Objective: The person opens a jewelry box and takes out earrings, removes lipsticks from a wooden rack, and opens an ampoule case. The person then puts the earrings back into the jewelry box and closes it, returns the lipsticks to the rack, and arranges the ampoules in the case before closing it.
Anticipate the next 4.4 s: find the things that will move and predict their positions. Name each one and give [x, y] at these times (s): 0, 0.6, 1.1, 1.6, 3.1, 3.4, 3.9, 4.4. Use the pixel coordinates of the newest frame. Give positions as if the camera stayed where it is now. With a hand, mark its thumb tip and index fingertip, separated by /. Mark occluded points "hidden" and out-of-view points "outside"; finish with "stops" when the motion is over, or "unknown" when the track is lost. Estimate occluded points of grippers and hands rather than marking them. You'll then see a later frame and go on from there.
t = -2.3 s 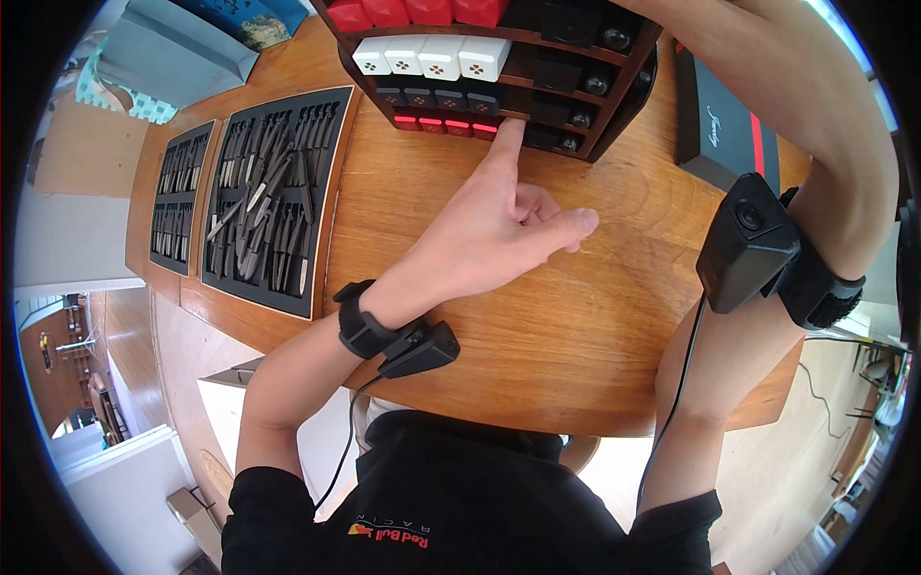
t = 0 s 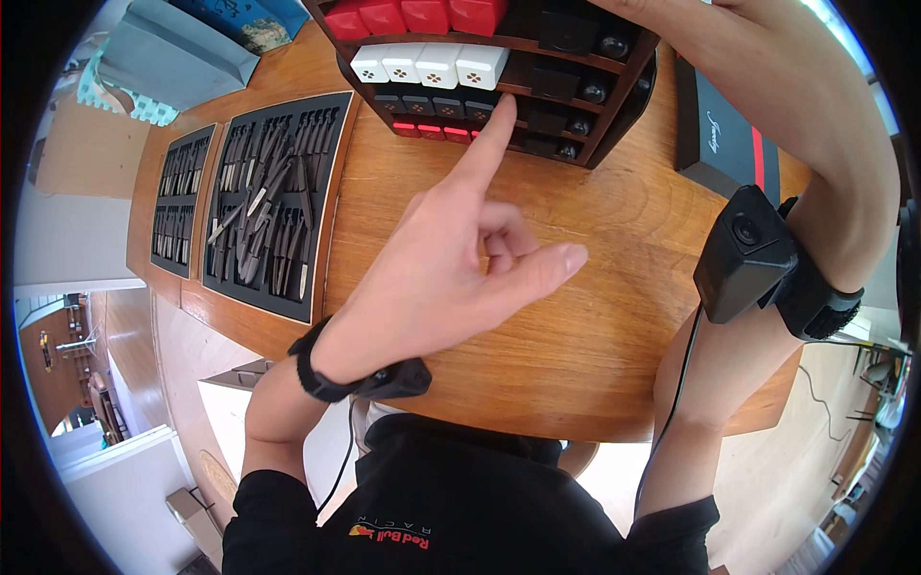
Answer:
black and brown ampoule case: [240, 201] [240, 201] [240, 201] [240, 201] [240, 201] [240, 201] [165, 216] [263, 257]
left hand: [575, 266]/[498, 116] [616, 200]/[529, 45] [567, 228]/[479, 47] [654, 199]/[557, 28] [438, 368]/[434, 339] [432, 368]/[428, 337] [331, 312]/[302, 289] [472, 429]/[459, 379]
right hand: outside [123, 95]/[251, 2] [158, 90]/outside [198, 75]/outside outside outside [329, 30]/outside [478, 302]/[444, 232]

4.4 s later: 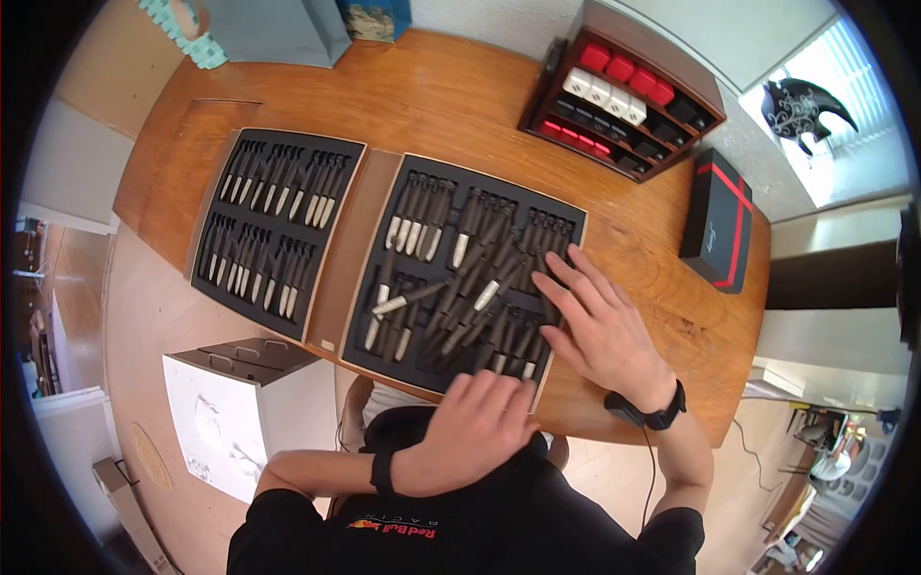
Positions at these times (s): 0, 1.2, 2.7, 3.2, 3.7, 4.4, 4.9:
black and brown ampoule case: [381, 262] [498, 289] [485, 289] stops
dark ampoule with pale label: [495, 285] [495, 285] [349, 176] stops
dark ampoule with pale label: [407, 299] [407, 299] [407, 299] [407, 299] [407, 299] [533, 373] [382, 204]
left hand: [524, 427]/[528, 387] [538, 365]/[553, 329] [340, 176]/[340, 164] [328, 197]/[346, 168] [325, 204]/[344, 166] [452, 355]/[477, 312] [361, 235]/[366, 224]
right hand: [550, 331]/[542, 277] [629, 369]/[636, 327] [560, 372]/[558, 345] [560, 371]/[558, 343] unknown

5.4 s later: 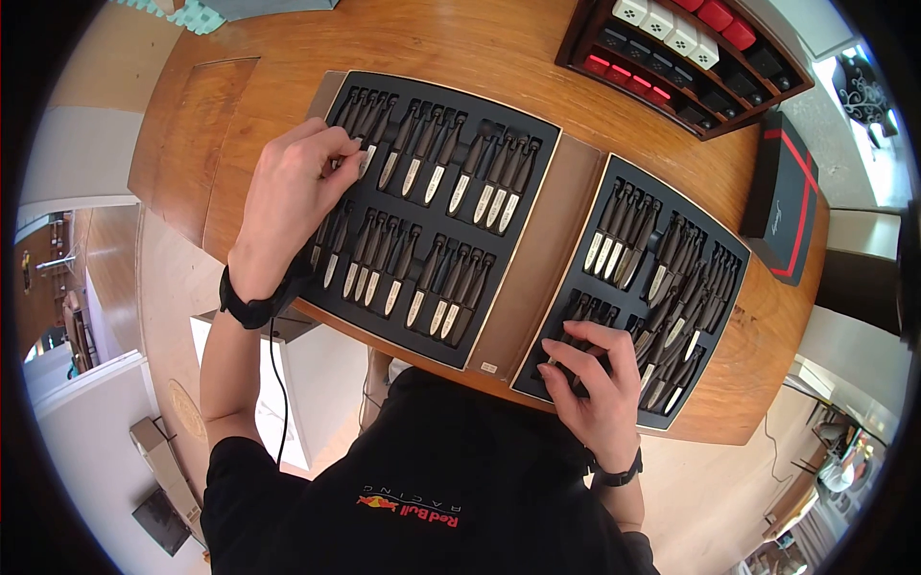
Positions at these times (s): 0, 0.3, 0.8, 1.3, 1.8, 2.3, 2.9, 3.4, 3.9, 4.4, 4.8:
dark ampoule with pale label: hidden hidden hidden [575, 367] [575, 367] [579, 368] [583, 371] [593, 359] [600, 359] [596, 370] [432, 283]
left hand: [352, 156]/[346, 148] [344, 155]/[347, 135] [343, 163]/[367, 124] [440, 280]/[462, 214] [540, 373]/[569, 337] [536, 368]/[570, 334] [558, 376]/[589, 338] [550, 367]/[582, 336] [551, 364]/[577, 331] [577, 378]/[586, 351] [373, 260]/[401, 247]
right hand: [542, 367]/[547, 345] [544, 368]/[549, 345] [544, 365]/[548, 343] [622, 363]/[638, 335] [586, 382]/[601, 350] [570, 402]/[581, 359] [585, 386]/[589, 360] [587, 382]/[592, 359] [598, 379]/[605, 362] [581, 391]/[608, 363] [555, 382]/[581, 360]

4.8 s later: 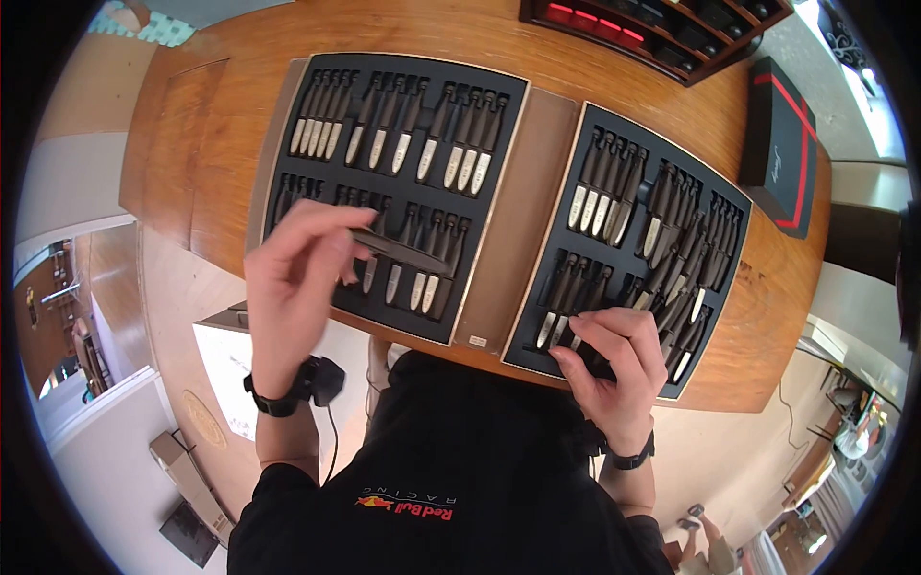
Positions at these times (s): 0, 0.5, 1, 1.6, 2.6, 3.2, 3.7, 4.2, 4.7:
dark ampoule with pale label: [400, 252] [275, 222] [265, 219] [277, 220] [288, 213] stops
dark ampoule with pale label: hidden hidden hidden hidden [650, 289] [647, 276] [539, 293] [299, 223] [300, 229]
left hand: [339, 234]/[366, 218] [259, 198]/[269, 177] [262, 189]/[263, 165] [277, 216]/[270, 196] [356, 281]/[362, 253] [541, 364]/[563, 351] [549, 345]/[536, 312] [294, 237]/[288, 223] [291, 248]/[294, 208]
right hand: [548, 352]/[573, 325] [556, 342]/[565, 322] [557, 337]/[563, 322] [555, 337]/[563, 322] [640, 338]/[667, 305] [642, 319]/[654, 316] [540, 355]/[554, 348] [504, 346]/[510, 331] [506, 347]/[513, 334]

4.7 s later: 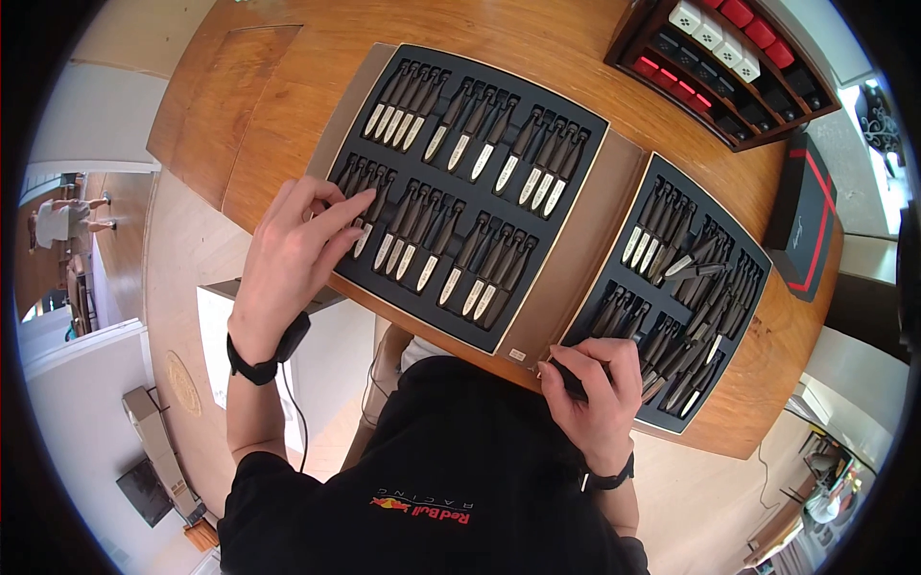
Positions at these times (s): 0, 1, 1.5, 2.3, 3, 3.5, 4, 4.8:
dark ampoule with pale label: hidden [674, 363] [667, 377] [459, 122] stops
dark ampoule with pale label: hidden hidden hidden hidden hidden hidden [725, 330] [492, 152]
left hand: [346, 230]/[361, 191] [531, 364]/[562, 346] [617, 411]/[645, 385] [446, 140]/[447, 113] [444, 139]/[462, 105] [445, 155]/[466, 111] [590, 402]/[627, 367] [488, 159]/[491, 107]
right hand: [545, 364]/[558, 352] [652, 375]/[691, 347] [649, 388]/[677, 349] [562, 363]/[579, 357] [571, 373]/[587, 366] [691, 344]/[721, 332] [702, 357]/[716, 345] [597, 340]/[613, 321]

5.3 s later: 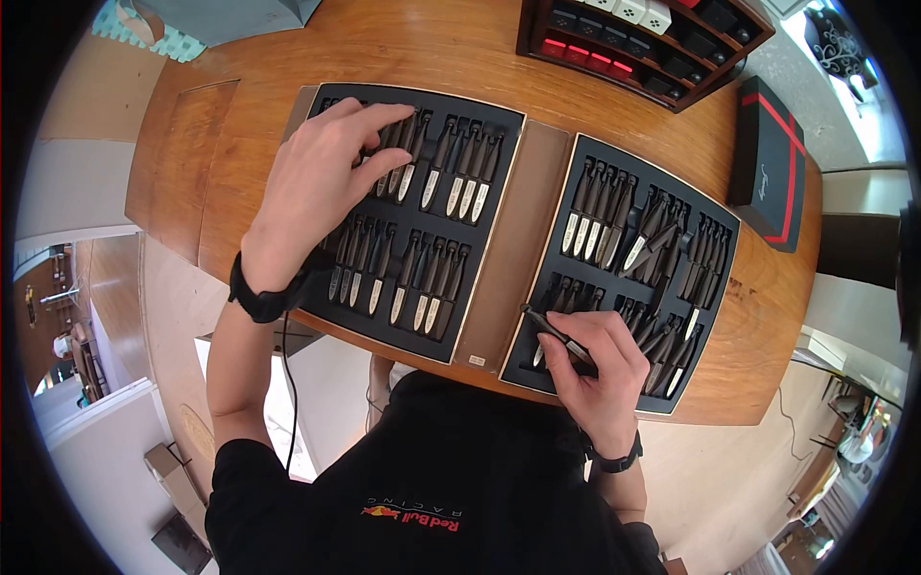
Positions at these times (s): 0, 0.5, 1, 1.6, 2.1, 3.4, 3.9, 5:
dark ampoule with pale label: [560, 336] [559, 333] [561, 324] [439, 160] [453, 167] stops
dark ampoule with pale label: hidden hidden hidden hidden hidden [605, 260] [543, 299] [372, 267]
left hand: [392, 151]/[392, 119] [386, 179]/[404, 128] [466, 284]/[480, 233] [438, 152]/[432, 137] [439, 176]/[456, 131] [543, 343]/[560, 301] [504, 327]/[516, 301] [363, 297]/[364, 283]
right hand: [543, 335]/[552, 316] [542, 334]/[551, 311] [551, 333]/[555, 300] [517, 355]/[545, 300] [514, 357]/[529, 310] [623, 302]/[624, 283] [541, 330]/[564, 304] [495, 356]/[493, 349]

